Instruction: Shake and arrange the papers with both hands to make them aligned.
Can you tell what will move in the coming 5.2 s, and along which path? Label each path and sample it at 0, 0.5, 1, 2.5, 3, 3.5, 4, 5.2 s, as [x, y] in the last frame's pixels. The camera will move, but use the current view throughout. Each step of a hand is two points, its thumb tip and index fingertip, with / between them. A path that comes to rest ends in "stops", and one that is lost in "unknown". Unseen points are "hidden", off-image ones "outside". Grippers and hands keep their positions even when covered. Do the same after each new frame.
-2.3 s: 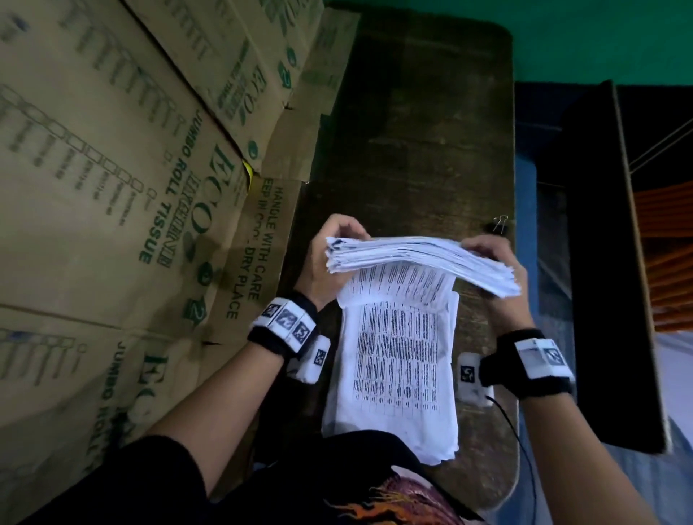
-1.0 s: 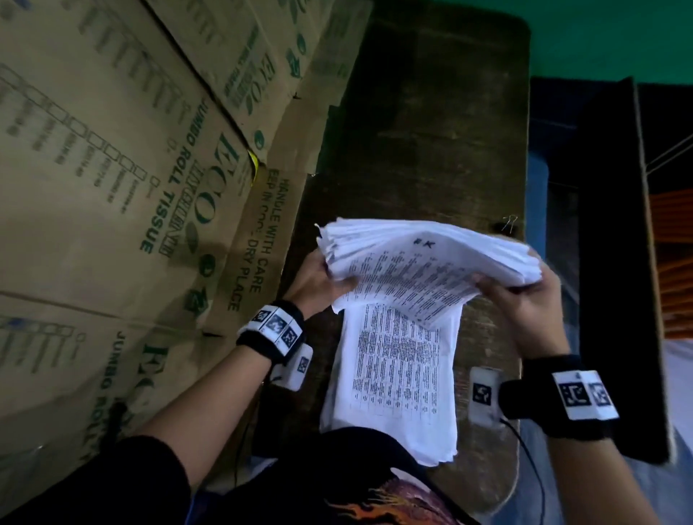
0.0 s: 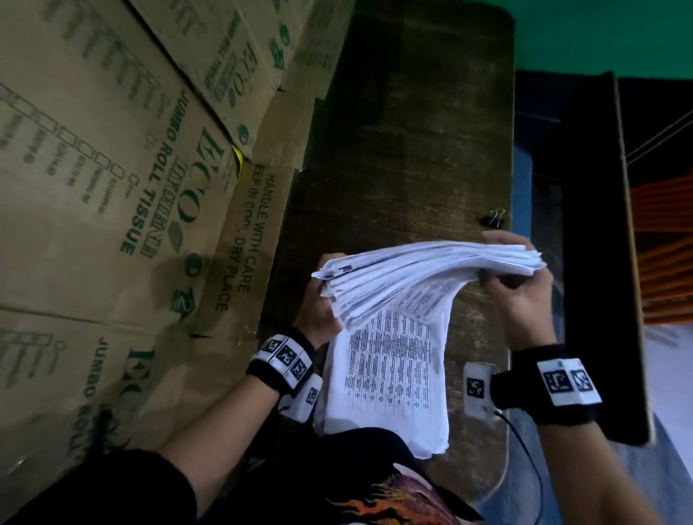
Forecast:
stack of printed white papers: [414, 276] [417, 296] [388, 357] [405, 296] [418, 257] [399, 271] [399, 266] [393, 244]

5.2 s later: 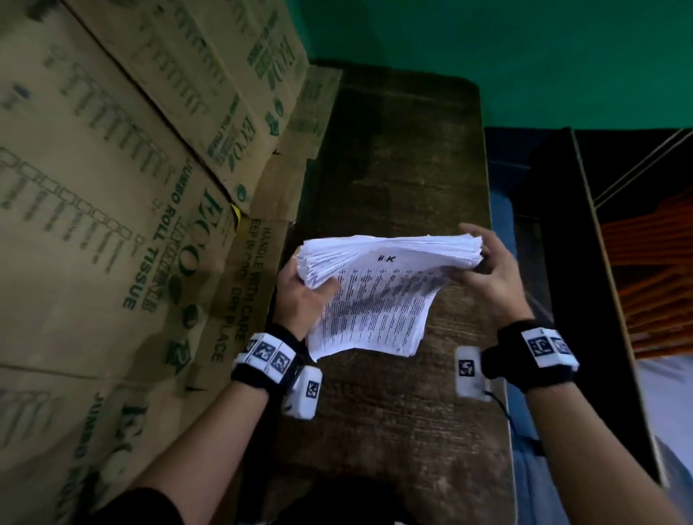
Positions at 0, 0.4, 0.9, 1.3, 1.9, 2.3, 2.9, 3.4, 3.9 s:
stack of printed white papers: [379, 290] [381, 262] [383, 281] [388, 255] [389, 279] [385, 285] [385, 273] [378, 360] [378, 358]
left hand: [336, 283]/[333, 264] [337, 258]/[321, 241] [331, 268]/[323, 241] [339, 254]/[329, 236] [356, 261]/[347, 249] [341, 269]/[328, 257] [349, 278]/[337, 256] [344, 332]/[325, 311] [343, 287]/[341, 273]
right hand: [441, 277]/[455, 233] [425, 269]/[434, 248] [439, 283]/[449, 249] [442, 266]/[443, 245] [412, 326]/[414, 314] [424, 313]/[429, 283] [417, 276]/[431, 251] [407, 316]/[415, 314] [400, 285]/[421, 267]

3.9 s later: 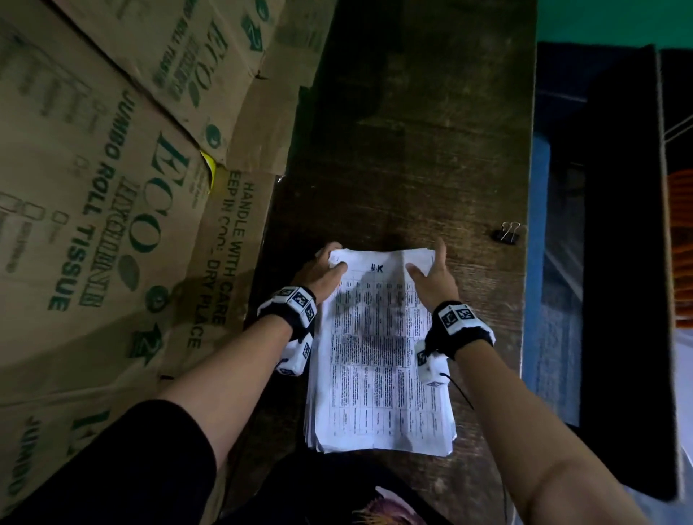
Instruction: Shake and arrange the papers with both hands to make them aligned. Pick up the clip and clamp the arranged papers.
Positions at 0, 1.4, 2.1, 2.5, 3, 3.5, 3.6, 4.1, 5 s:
stack of printed white papers: [379, 349] [376, 342] [374, 350] [377, 353] [377, 355] [375, 346] [375, 346] [377, 350] [453, 245]
black binder clip: [507, 234] [436, 229] [382, 243] [383, 248] [385, 259] [388, 256] [391, 254] [398, 258] [468, 163]
left hand: [342, 265]/[340, 245] [347, 267]/[350, 252] [348, 276]/[353, 261] [352, 278]/[364, 253] [350, 279]/[366, 258] [351, 258]/[345, 249] [349, 257]/[345, 248] [360, 262]/[356, 254] [412, 261]/[403, 227]
right hand: [410, 264]/[439, 241] [445, 227]/[447, 230] [391, 251]/[394, 238] [393, 251]/[392, 243] [391, 266]/[396, 250] [394, 268]/[398, 272] [384, 300]/[392, 296] [395, 286]/[389, 269] [482, 275]/[505, 264]

